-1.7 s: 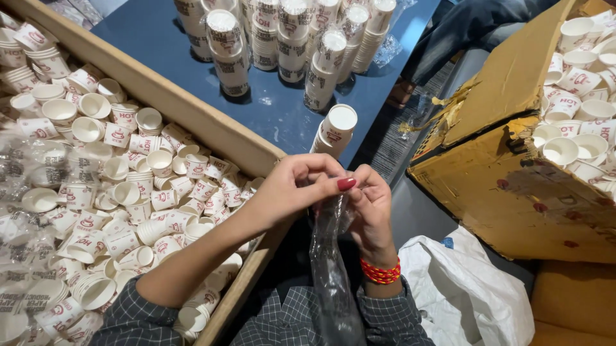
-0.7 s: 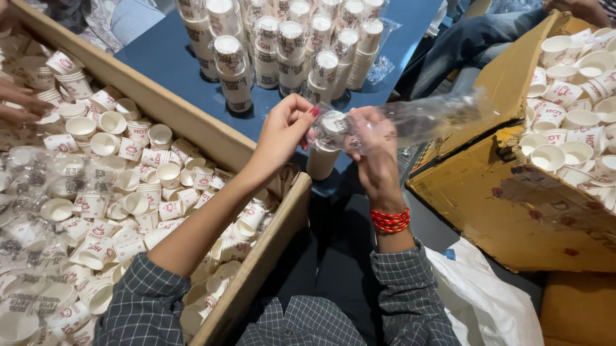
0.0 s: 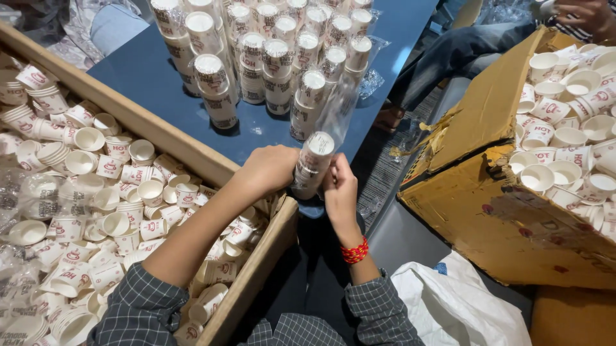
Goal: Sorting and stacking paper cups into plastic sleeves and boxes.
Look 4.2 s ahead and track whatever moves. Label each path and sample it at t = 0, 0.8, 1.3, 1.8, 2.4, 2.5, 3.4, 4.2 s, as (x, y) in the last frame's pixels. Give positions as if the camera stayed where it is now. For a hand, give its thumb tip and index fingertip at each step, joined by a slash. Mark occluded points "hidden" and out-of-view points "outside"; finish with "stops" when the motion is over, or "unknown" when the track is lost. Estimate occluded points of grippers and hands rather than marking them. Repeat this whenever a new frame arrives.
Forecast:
clear printed plastic sleeve: (322, 139) (341, 158) (360, 273) outside outside outside (382, 345) (313, 298)
tall stack of paper cups: (312, 165) (334, 174) (356, 302) outside outside outside outside (295, 337)
left hand: (287, 168)/(295, 162) (300, 169)/(296, 165) (346, 180)/(345, 172) (339, 275)/(330, 263) (345, 259)/(355, 270) (349, 291)/(350, 282) (352, 254)/(347, 251) (350, 301)/(362, 227)
right hand: (324, 167)/(323, 165) (325, 196)/(324, 183) (365, 192)/(362, 189) (370, 317)/(340, 261) (336, 297)/(309, 272) (340, 279)/(315, 260) (365, 235)/(356, 239) (397, 252)/(383, 248)

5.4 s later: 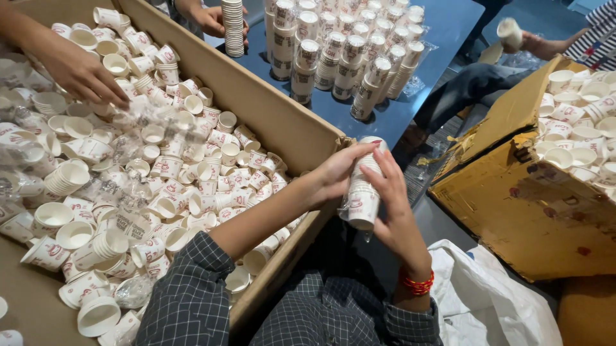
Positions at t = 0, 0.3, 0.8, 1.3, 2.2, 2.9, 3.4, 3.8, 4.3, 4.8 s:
clear printed plastic sleeve: (364, 185) (407, 158) (378, 94) (377, 88) (363, 86) stops
tall stack of paper cups: (365, 185) (407, 158) (378, 94) (377, 88) (363, 86) stops
left hand: (372, 143)/(384, 151) (373, 141)/(382, 143) (394, 184)/(383, 155) (396, 191)/(394, 162) (185, 152)/(153, 147) (286, 193)/(294, 186) (181, 164)/(161, 153) (247, 170)/(249, 162) (271, 166)/(290, 154) (243, 165)/(233, 154)
right hand: (365, 200)/(366, 166) (376, 167)/(379, 152) (364, 113)/(387, 100) (368, 114)/(391, 103) (361, 123)/(382, 111) (362, 124)/(383, 113) (365, 124)/(384, 112) (365, 124)/(385, 113) (368, 125)/(387, 115) (367, 129)/(386, 119)

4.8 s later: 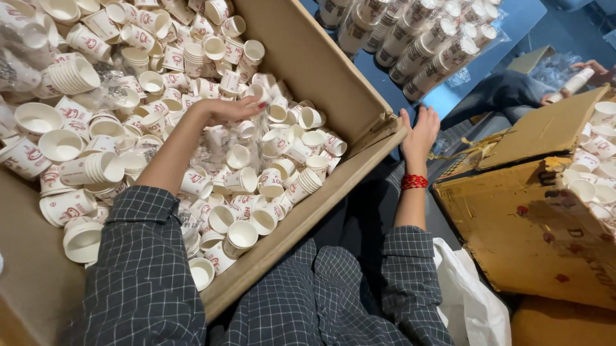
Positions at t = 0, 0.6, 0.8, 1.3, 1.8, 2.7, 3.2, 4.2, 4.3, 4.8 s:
crumpled clear plastic sleeve: (231, 149) (231, 149) (231, 149) (228, 84) hidden hidden hidden hidden hidden hidden
short stack of paper cups: hidden hidden hidden hidden hidden (401, 134) (424, 135) (406, 123) stops
short stack of paper cups: hidden (312, 153) (312, 153) (312, 153) (312, 153) (312, 153) (304, 179) (333, 111) (333, 99) (366, 138)
left hand: (263, 114)/(251, 97) (286, 134)/(313, 116) (254, 113)/(271, 98) (219, 83)/(226, 48) (283, 161)/(295, 146) (329, 115)/(342, 78) (324, 167)/(332, 164) (325, 113)/(327, 96) (330, 114)/(321, 83) (349, 178)/(361, 122)
right hand: (402, 112)/(423, 107) (398, 145)/(410, 128) (396, 145)/(409, 130) (392, 145)/(405, 130) (395, 152)/(409, 139) (399, 154)/(410, 137) (404, 137)/(437, 134) (348, 156)/(370, 131) (339, 155)/(374, 128) (333, 161)/(377, 117)

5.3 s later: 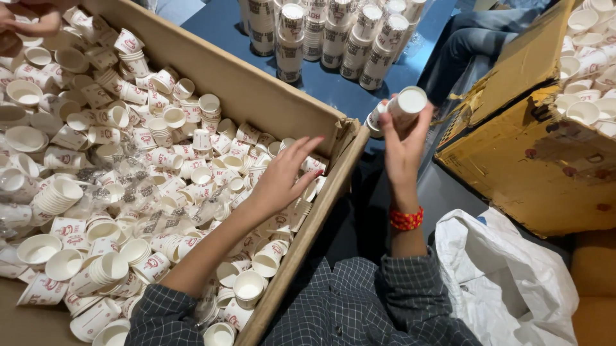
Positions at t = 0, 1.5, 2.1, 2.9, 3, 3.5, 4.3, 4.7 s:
short stack of paper cups: (378, 119) (378, 119) (378, 119) (386, 117) (387, 117) (392, 116) (402, 133) (402, 133)
short stack of paper cups: (405, 109) (386, 96) (386, 96) (390, 100) (390, 101) (393, 105) (406, 123) (406, 123)
white paper cup with red print: hidden (412, 103) (396, 91) hidden hidden hidden hidden hidden
few nested paper cups: hidden hidden hidden hidden hidden hidden (294, 160) (299, 182)
left hand: (316, 173)/(318, 136) (307, 173)/(313, 162) (310, 197)/(303, 187) (397, 102)/(411, 76) (384, 111)/(397, 96) (298, 125)/(278, 102) (284, 141)/(279, 151) (292, 169)/(290, 169)
right hand: (380, 115)/(396, 97) (396, 103)/(413, 94) (381, 90)/(408, 71) (362, 114)/(400, 82) (363, 111)/(407, 83) (353, 122)/(378, 99) (358, 150)/(379, 113) (369, 153)/(383, 128)

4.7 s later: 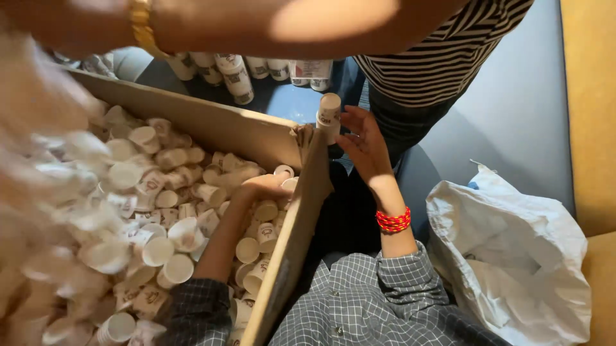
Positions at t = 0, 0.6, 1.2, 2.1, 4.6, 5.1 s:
few nested paper cups: (287, 181) (301, 147) (304, 141) (310, 145) hidden hidden
white paper cup with red print: hidden hidden hidden hidden (325, 193) (397, 169)
left hand: (275, 170)/(276, 169) (291, 159)/(296, 130) (298, 171)/(304, 141) (304, 180)/(311, 147) unknown
right hand: (339, 139)/(348, 109) (342, 152)/(347, 120) (294, 179)/(301, 133) (297, 182)/(303, 136) (331, 200)/(331, 193) (401, 164)/(399, 163)

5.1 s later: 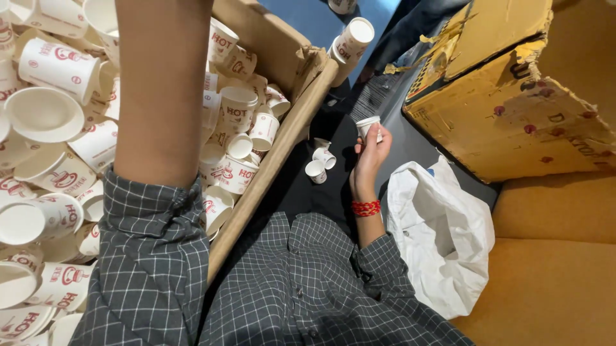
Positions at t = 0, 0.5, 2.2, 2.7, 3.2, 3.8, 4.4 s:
white paper cup with red print: (370, 130) (363, 26) hidden hidden hidden hidden hidden
small bunch of paper cups: (320, 163) (320, 163) (317, 181) (336, 162) (286, 195) (307, 184) (329, 173)
right hand: (377, 126)/(372, 125) (352, 38)/outside (312, 201)/(311, 182) (329, 158)/(329, 161) (293, 204)/(276, 175) (284, 225)/(271, 197) (328, 178)/(323, 166)

